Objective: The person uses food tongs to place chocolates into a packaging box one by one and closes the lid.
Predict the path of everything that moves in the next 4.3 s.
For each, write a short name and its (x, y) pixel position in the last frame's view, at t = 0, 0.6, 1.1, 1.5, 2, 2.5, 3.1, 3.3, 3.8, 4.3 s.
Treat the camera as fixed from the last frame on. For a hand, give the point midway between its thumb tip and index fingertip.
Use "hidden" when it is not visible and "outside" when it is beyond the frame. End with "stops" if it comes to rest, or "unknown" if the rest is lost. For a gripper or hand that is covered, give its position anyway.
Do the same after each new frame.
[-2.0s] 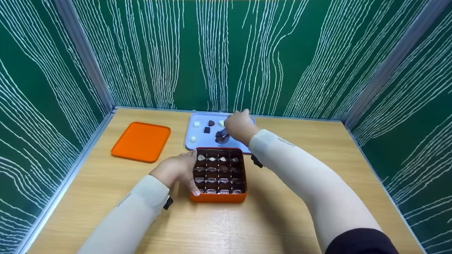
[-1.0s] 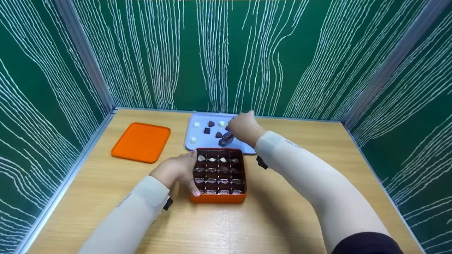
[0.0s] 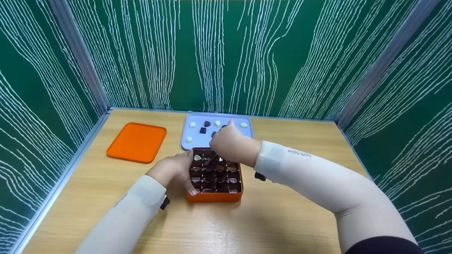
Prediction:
metal food tongs: (214, 158) (210, 162) (212, 143) (221, 140) (232, 125) (237, 129) (240, 133) (240, 133) (240, 129) (242, 136)
dark chocolate: hidden (231, 131) (231, 131) (231, 131) (231, 131) (232, 131) (235, 136) (234, 136) (232, 142) (232, 142)
right hand: (232, 148) (230, 152) (232, 136) (240, 130) (250, 123) (254, 125) (257, 128) (257, 128) (258, 126) (260, 131)

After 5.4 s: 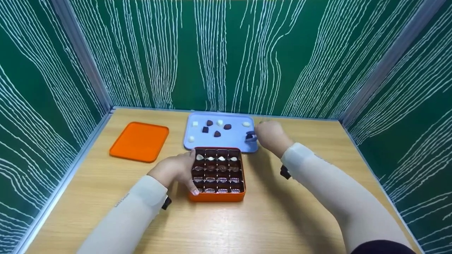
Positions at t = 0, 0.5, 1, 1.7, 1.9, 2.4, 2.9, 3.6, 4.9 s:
dark chocolate: (249, 137) (242, 142) (239, 144) (248, 137) (243, 138) (239, 140) (238, 141) (237, 142) (239, 137)
right hand: (272, 133) (278, 138) (267, 143) (271, 137) (271, 139) (268, 142) (269, 139) (263, 142) (268, 137)

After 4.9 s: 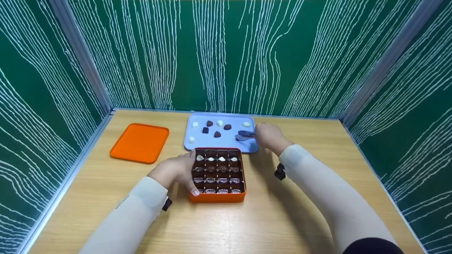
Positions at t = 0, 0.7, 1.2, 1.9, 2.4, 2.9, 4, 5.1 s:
metal food tongs: (248, 135) (239, 133) (215, 155) (209, 159) (204, 160) (205, 158) (251, 119) (254, 131)
dark chocolate: (239, 138) (227, 136) (200, 159) (198, 165) (197, 166) stops
oval white chocolate: (246, 124) (246, 124) (246, 124) (246, 124) (246, 124) (246, 124) (246, 124) (246, 134)
right hand: (268, 137) (257, 134) (233, 152) (227, 155) (224, 151) (225, 150) (268, 125) (275, 134)

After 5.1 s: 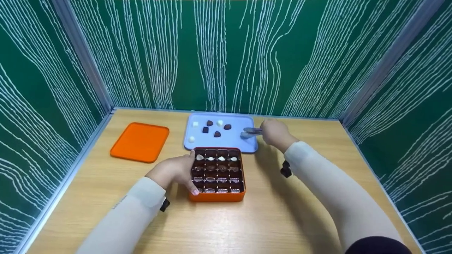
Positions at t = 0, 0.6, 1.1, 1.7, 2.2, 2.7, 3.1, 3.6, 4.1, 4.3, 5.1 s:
metal food tongs: (254, 131) (256, 136) (255, 139) (254, 138) (250, 161) (245, 169) (240, 170) (235, 178) (241, 149) (242, 139) (226, 123)
oval white chocolate: (246, 133) (247, 140) (245, 141) (244, 140) (236, 167) (234, 175) (235, 175) (235, 177) stops
right hand: (275, 133) (278, 137) (275, 140) (275, 138) (270, 156) (267, 164) (261, 163) (254, 166) (265, 143) (265, 136) (243, 125)

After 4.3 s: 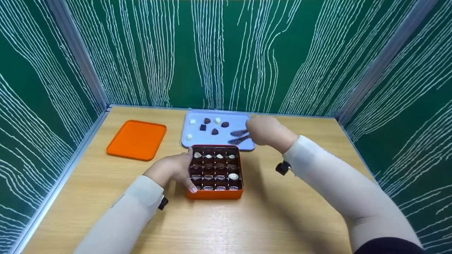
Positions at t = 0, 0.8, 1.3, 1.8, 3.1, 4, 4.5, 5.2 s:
metal food tongs: (240, 136) (224, 121) (230, 123) (245, 135) (236, 169) (231, 167) (230, 164) (226, 168)
rounded white chocolate: (218, 121) (218, 121) (222, 122) (237, 135) (222, 172) (220, 173) stops
right hand: (262, 133) (241, 123) (247, 127) (263, 136) (254, 168) (250, 165) (251, 162) (249, 160)

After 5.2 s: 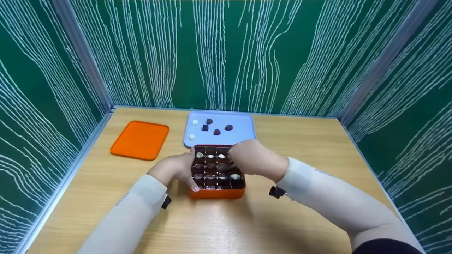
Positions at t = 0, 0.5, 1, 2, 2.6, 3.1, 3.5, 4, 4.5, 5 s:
metal food tongs: (227, 167) (215, 133) (199, 133) (219, 142) (222, 164) (217, 167) (217, 162) (219, 159) (216, 125) (202, 120)
round white chocolate: (191, 137) (191, 137) (191, 137) (206, 147) (209, 170) (207, 172) (210, 175) stops
right hand: (250, 160) (233, 137) (217, 131) (238, 144) (240, 163) (239, 165) (241, 159) (241, 157) (232, 130) (220, 119)

